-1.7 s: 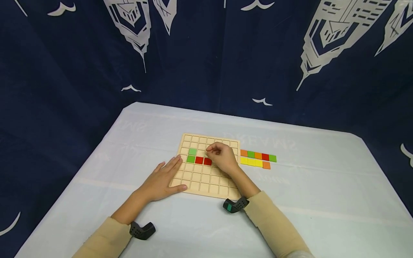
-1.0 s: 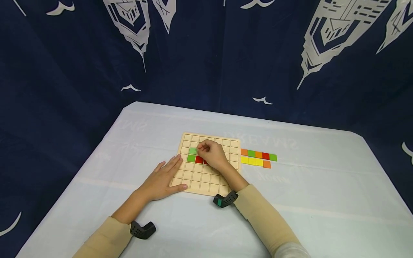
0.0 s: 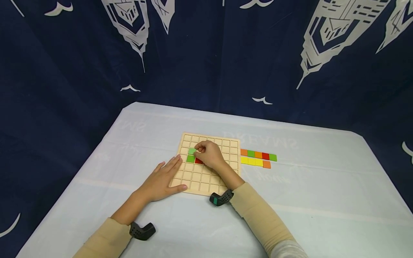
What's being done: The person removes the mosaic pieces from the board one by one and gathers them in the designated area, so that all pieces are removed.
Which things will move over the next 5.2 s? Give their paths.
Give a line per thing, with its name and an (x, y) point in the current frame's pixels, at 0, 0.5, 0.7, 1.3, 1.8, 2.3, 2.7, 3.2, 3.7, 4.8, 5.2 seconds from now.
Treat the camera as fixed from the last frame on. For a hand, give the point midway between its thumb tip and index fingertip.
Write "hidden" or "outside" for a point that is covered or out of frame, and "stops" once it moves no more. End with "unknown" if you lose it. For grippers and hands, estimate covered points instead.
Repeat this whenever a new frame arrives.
light green square tile: (192, 151) (192, 151) (192, 151) (192, 151) (199, 152) (207, 153) (214, 154) (225, 157) (234, 158) (260, 163) (269, 164)
right hand: (199, 151) (199, 151) (200, 150) (200, 149) (207, 150) (216, 151) (222, 153) (233, 155) (242, 157) (270, 161) (280, 163)

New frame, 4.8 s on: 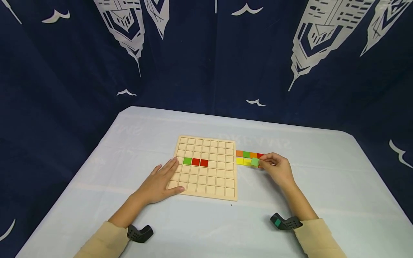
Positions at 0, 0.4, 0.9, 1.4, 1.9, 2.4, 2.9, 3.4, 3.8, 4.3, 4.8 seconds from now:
light green square tile: (255, 163) (264, 164) (270, 164) stops
right hand: (264, 161) (274, 163) (279, 163) (279, 163) (277, 163) (277, 164) (275, 162) (255, 160) (240, 158) (228, 157) (219, 158)

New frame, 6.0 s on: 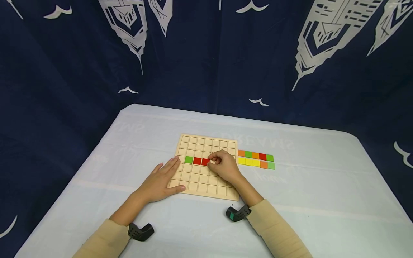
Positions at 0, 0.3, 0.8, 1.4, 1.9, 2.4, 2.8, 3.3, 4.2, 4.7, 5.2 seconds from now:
red square tile: (205, 162) (206, 162) (206, 162) (205, 162) (206, 162) (206, 161) (205, 161) (208, 162) (221, 165) (227, 165) (235, 167)
right hand: (213, 162) (213, 163) (213, 163) (212, 162) (213, 162) (213, 160) (213, 160) (215, 161) (228, 163) (236, 164) (244, 165)

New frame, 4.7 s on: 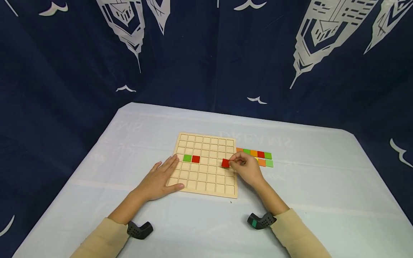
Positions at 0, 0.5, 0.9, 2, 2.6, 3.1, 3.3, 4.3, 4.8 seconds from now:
red square tile: (226, 163) (233, 165) (240, 166) stops
right hand: (234, 162) (242, 164) (248, 165) (249, 169) (249, 169) (249, 168) (249, 167) (225, 159) (213, 156)

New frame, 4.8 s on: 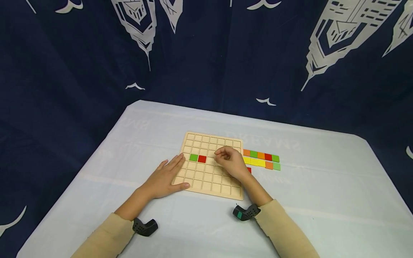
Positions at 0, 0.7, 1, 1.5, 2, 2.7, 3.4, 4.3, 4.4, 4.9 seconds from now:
red square tile: (202, 159) (202, 159) (202, 159) (202, 159) (202, 159) (202, 159) (202, 158) (214, 162) (217, 163) (227, 164)
right hand: (220, 156) (213, 156) (212, 156) (210, 159) (210, 160) (211, 158) (211, 158) (223, 161) (226, 162) (235, 164)

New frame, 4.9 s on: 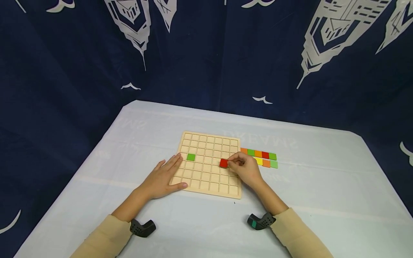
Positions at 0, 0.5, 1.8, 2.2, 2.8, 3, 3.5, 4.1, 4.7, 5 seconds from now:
red square tile: (224, 163) (229, 164) (249, 167) (254, 169) stops
right hand: (232, 162) (238, 163) (258, 167) (263, 168) (263, 169) (262, 169) (261, 169) (261, 169) (256, 164) (249, 161)

